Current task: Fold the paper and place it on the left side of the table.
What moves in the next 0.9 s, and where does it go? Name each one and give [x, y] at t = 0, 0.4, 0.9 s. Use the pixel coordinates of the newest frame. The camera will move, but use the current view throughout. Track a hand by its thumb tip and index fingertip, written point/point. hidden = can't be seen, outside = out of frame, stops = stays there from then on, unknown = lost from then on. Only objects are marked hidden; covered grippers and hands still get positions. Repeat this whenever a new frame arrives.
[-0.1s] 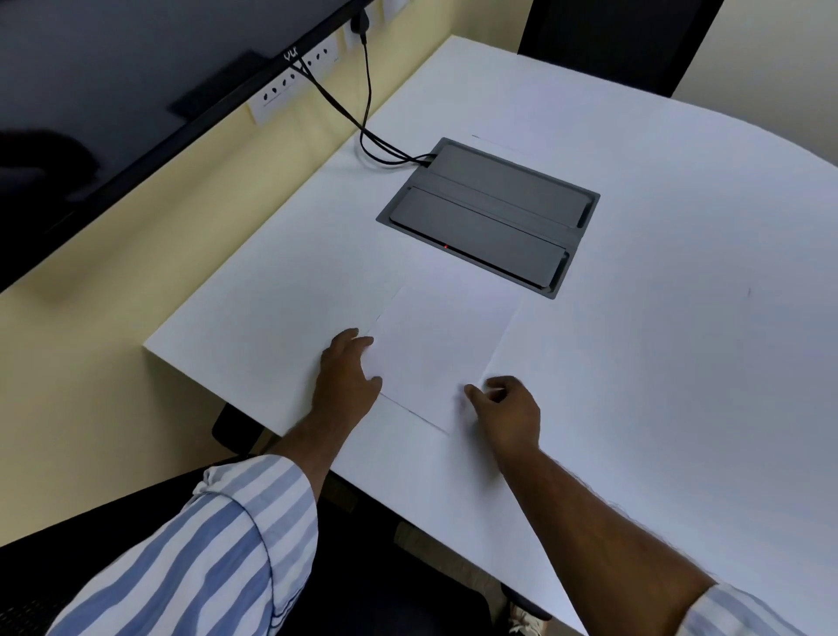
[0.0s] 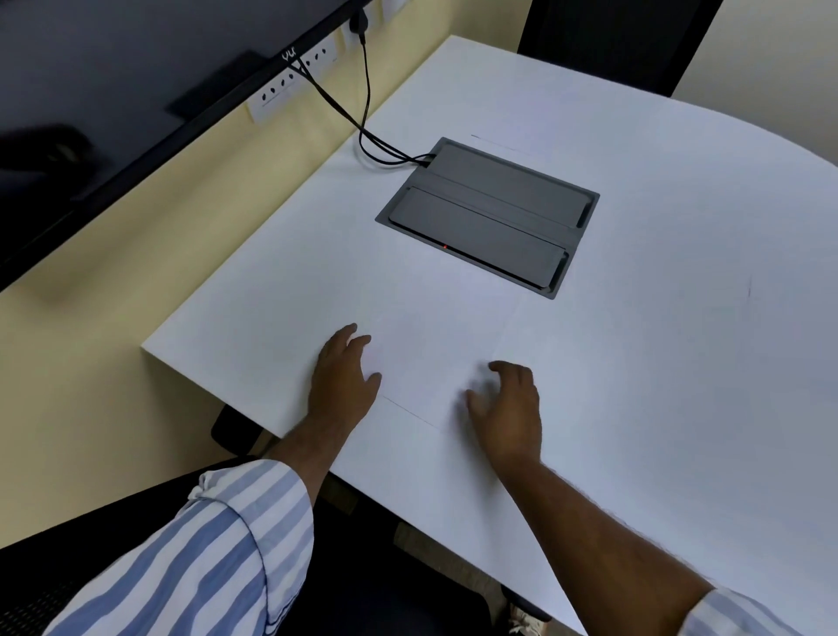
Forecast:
left hand: [378, 374]/[368, 340] [395, 389]/[378, 346] [393, 390]/[378, 346]
right hand: [465, 392]/[487, 366] [440, 416]/[459, 376] [439, 416]/[458, 376]

